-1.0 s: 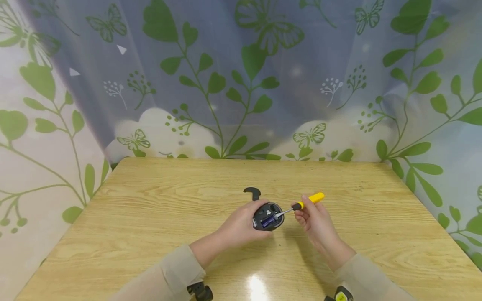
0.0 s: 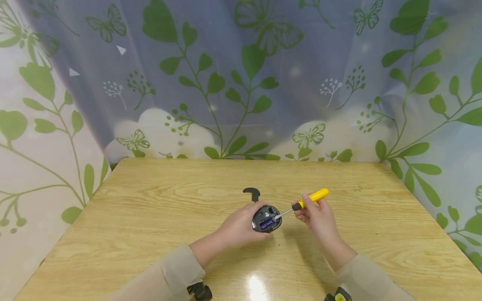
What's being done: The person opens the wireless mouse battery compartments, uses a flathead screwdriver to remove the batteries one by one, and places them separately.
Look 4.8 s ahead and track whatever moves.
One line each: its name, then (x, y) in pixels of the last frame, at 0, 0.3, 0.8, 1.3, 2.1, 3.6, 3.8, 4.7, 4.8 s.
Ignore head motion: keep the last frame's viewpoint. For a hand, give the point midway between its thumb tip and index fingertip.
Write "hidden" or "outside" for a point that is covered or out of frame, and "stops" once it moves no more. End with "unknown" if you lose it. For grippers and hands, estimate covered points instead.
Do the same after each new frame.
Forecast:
yellow-handled screwdriver: (304, 203) (303, 204) (303, 207) (302, 206) (309, 203) (322, 204) (324, 205) (333, 210) (334, 210)
right hand: (301, 193) (301, 193) (300, 196) (300, 196) (306, 193) (311, 194) (316, 195) (325, 200) (326, 200)

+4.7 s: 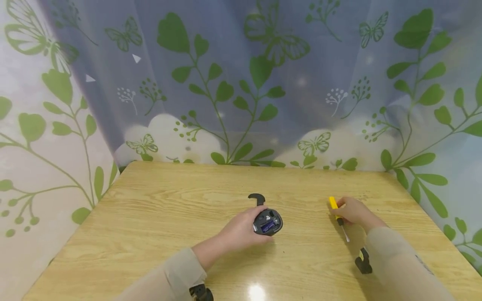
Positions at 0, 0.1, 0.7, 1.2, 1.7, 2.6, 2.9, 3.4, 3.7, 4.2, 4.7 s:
right hand: (330, 207) (331, 207) (333, 208) (332, 208) (333, 209) (313, 204) (294, 208) (273, 216) (270, 217) (267, 216) (268, 213)

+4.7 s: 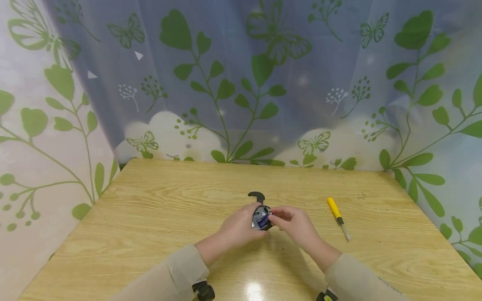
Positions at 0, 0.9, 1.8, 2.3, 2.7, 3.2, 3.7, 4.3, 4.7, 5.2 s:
black wireless mouse: (262, 217) (262, 219) (258, 218) (257, 219) (256, 218) (255, 218) (256, 218) (254, 216) (251, 214) (249, 213)
purple battery: (264, 220) (271, 214) (285, 210) (289, 206) (291, 206) (297, 208) (296, 205) stops
left hand: (264, 215) (262, 215) (258, 215) (257, 215) (256, 216) (256, 215) (256, 215) (255, 215) (253, 212) (251, 211)
right hand: (268, 210) (277, 204) (284, 200) (287, 199) stops

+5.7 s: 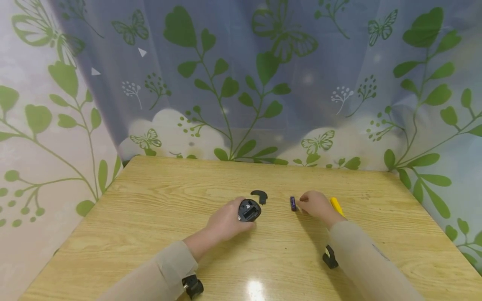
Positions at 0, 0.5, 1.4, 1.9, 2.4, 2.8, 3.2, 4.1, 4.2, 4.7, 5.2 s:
black wireless mouse: (249, 211) (247, 209) (234, 199) (228, 197) (226, 196) (225, 195) stops
left hand: (250, 208) (248, 207) (235, 194) (230, 192) (228, 191) (227, 191) (227, 189) (223, 189) stops

